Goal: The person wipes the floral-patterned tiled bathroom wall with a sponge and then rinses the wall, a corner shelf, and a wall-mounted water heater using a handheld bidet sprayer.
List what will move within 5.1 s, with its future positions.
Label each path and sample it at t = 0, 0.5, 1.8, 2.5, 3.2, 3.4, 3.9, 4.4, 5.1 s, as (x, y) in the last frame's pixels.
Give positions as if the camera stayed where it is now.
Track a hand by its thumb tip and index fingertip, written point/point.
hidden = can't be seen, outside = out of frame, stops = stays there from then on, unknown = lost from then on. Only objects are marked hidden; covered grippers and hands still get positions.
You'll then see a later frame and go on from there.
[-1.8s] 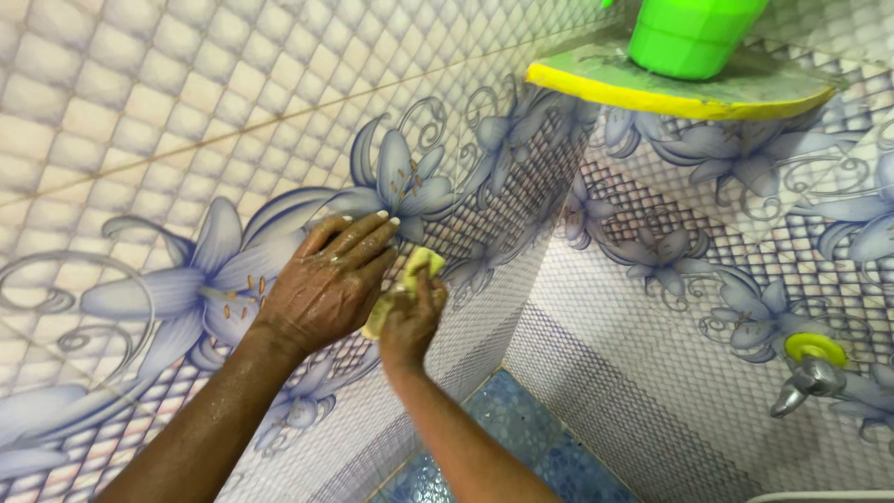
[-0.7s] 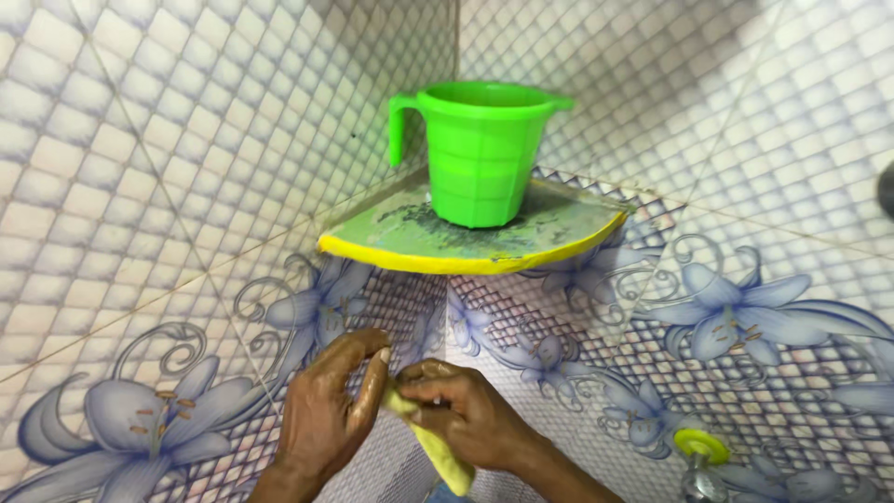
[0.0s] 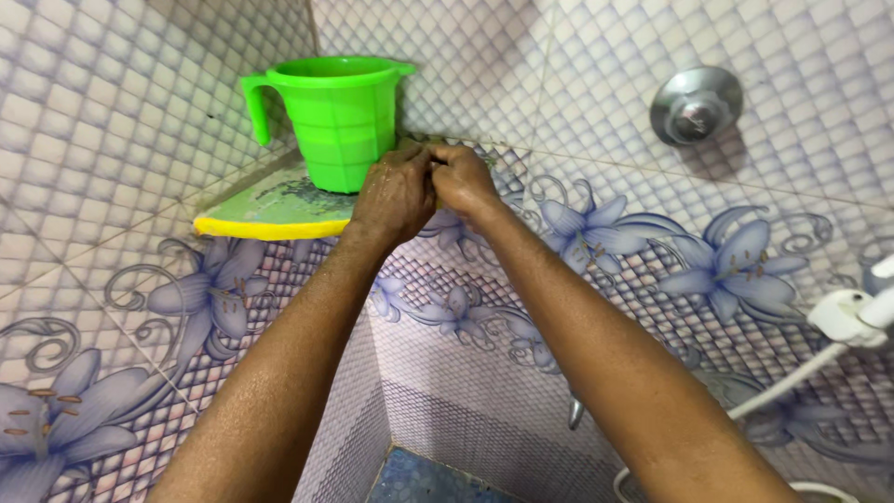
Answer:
yellow sponge: (414, 239) (423, 185) (423, 185) (423, 185) (423, 185) (423, 185) (423, 185) (423, 185) hidden
white handheld bidet sprayer: (877, 299) (877, 299) (831, 223) hidden hidden hidden hidden hidden hidden
left hand: (428, 182)/(431, 161) (534, 212)/(535, 199) (825, 149)/(814, 139) unknown
right hand: (434, 168)/(417, 154) (551, 221)/(563, 188) (781, 277)/(803, 219) unknown

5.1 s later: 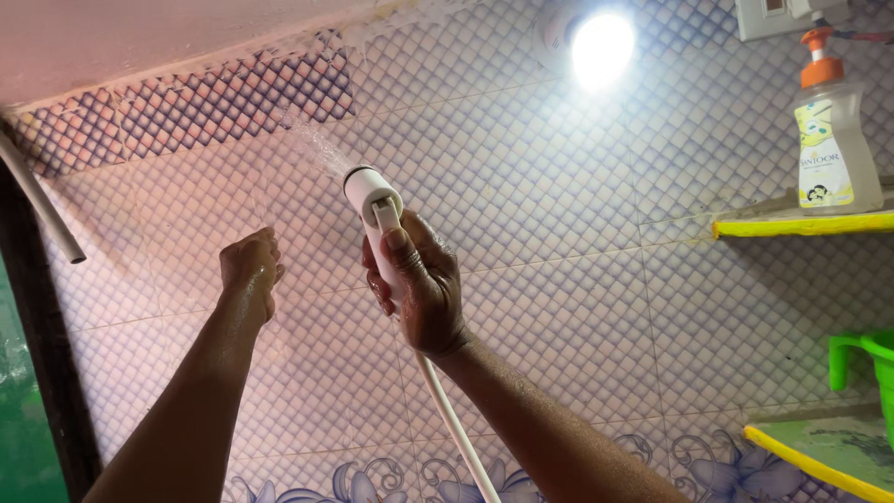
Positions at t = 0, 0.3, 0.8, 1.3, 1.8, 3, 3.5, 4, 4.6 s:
white handheld bidet sprayer: (381, 224) (371, 217) (278, 242) (201, 288) (191, 300) (413, 309) (265, 460) (227, 479) (266, 452)
left hand: (271, 240)/(281, 232) (247, 276)/(250, 264) (216, 277)/(221, 271) (165, 250)/(181, 251) (155, 236)/(175, 233) (327, 278)/(310, 254) (199, 361)/(204, 355) (127, 409)/(134, 407) (228, 380)/(216, 371)
right hand: (399, 230)/(365, 220) (385, 226)/(350, 216) (294, 252)/(267, 248) (213, 315)/(195, 286) (204, 331)/(195, 299) (426, 299)/(400, 308) (275, 471)/(266, 483) (242, 486)/(235, 502) (277, 457)/(275, 466)

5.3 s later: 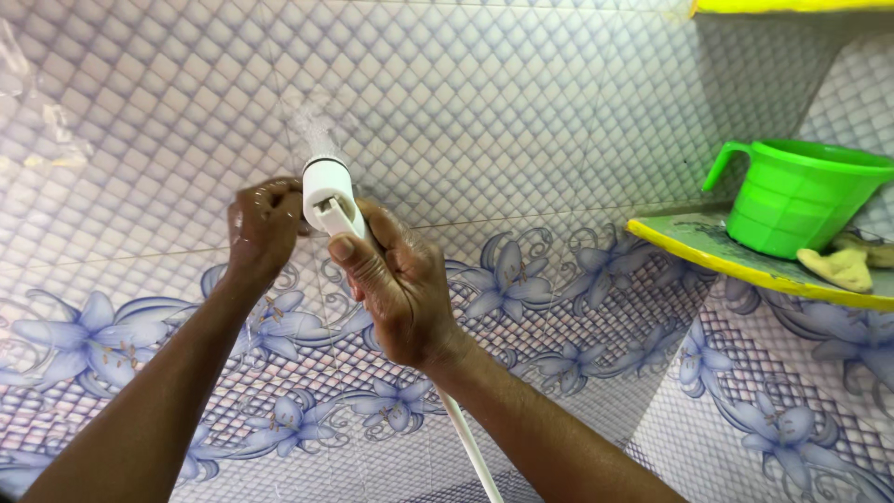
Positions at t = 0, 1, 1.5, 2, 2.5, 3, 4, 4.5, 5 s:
white handheld bidet sprayer: (332, 207) (586, 226) (693, 261) (731, 259) outside outside outside outside outside
left hand: (292, 195)/(312, 187) (600, 184)/(601, 172) (676, 217)/(681, 201) (707, 183)/(704, 176) (757, 39)/(743, 33) outside outside outside outside
right hand: (353, 231)/(338, 208) (586, 238)/(577, 226) (704, 268)/(678, 273) (757, 265)/(716, 267) outside/(875, 130) outside outside outside outside

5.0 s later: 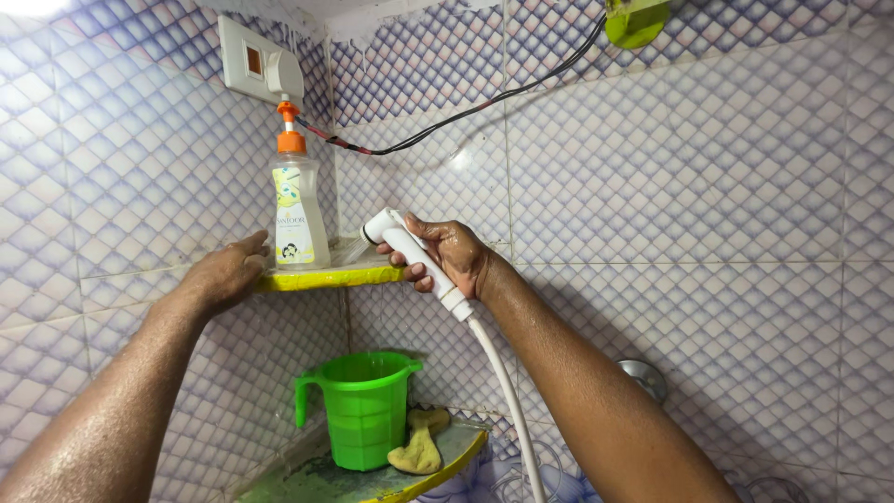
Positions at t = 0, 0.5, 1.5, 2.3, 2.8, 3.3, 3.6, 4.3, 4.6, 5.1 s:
white handheld bidet sprayer: (411, 254) (369, 264) (477, 259) (397, 317) (363, 432) outside outside outside outside (458, 448)
green plastic mug: (365, 409) (365, 409) (365, 409) (365, 409) (365, 409) (365, 409) (365, 413) (357, 418) (337, 423) (338, 421)
left hand: (252, 263)/(260, 233) (261, 262)/(284, 244) (261, 266)/(276, 262) (257, 268)/(246, 246) (302, 449)/(307, 438) (286, 446)/(291, 449) (316, 387)/(289, 405) (310, 381)/(285, 376) (290, 386)/(275, 368) (289, 382)/(281, 379)
right hand: (408, 213)/(379, 251) (365, 221)/(337, 259) (462, 222)/(459, 244) (410, 278)/(378, 300) (362, 396)/(339, 416) outside outside outside outside (457, 422)/(441, 433)

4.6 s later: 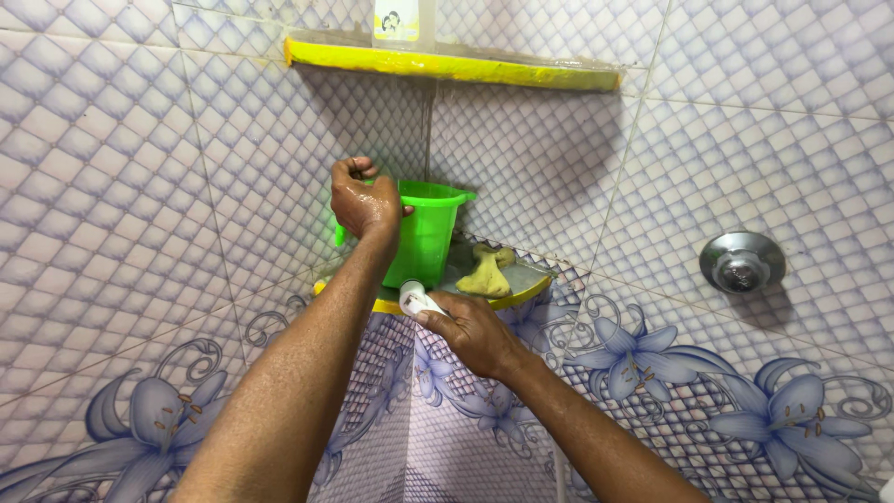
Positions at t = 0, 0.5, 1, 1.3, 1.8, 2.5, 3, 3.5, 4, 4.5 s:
yellow sponge: (486, 274) (486, 274) (494, 266) (498, 262) (499, 279) (483, 275) (384, 260) (344, 261) (424, 278) (394, 294)
white handheld bidet sprayer: (422, 305) (539, 276) (540, 280) (530, 289) (537, 289) (563, 294) (541, 297) (510, 294) (522, 283) (518, 261)
left hand: (381, 183)/(367, 162) (381, 178)/(373, 173) (520, 281)/(501, 243) (496, 267)/(498, 248) (498, 288)/(487, 273) (491, 281)/(478, 268) (394, 247)/(390, 257) (354, 248)/(332, 244) (424, 271)/(419, 263) (398, 274)/(390, 271)
right hand: (420, 312)/(417, 308) (545, 251)/(522, 260) (541, 254)/(526, 270) (530, 267)/(516, 281) (542, 268)/(524, 282) (568, 266)/(541, 280) (548, 270)/(522, 284) (525, 263)/(500, 279) (526, 256)/(501, 272) (541, 231)/(499, 242)

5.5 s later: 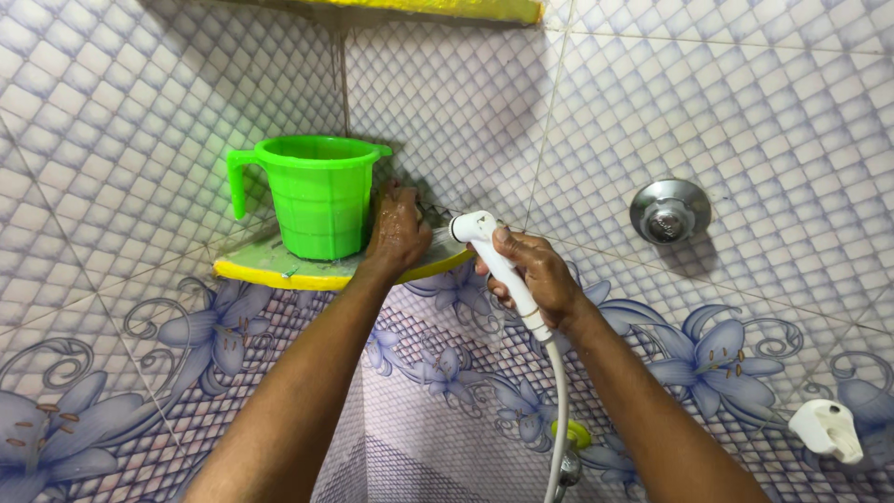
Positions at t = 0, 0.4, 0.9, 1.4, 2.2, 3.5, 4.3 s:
white handheld bidet sprayer: (496, 263) (492, 263) (489, 267) (419, 266) (522, 46) outside outside
left hand: (421, 221)/(418, 191) (421, 212)/(419, 176) (413, 248)/(430, 230) (419, 194)/(434, 191) outside outside outside
right hand: (509, 224)/(484, 243) (511, 233)/(480, 251) (494, 250)/(468, 256) (419, 275)/(412, 264) (536, 10)/(507, 72) outside outside

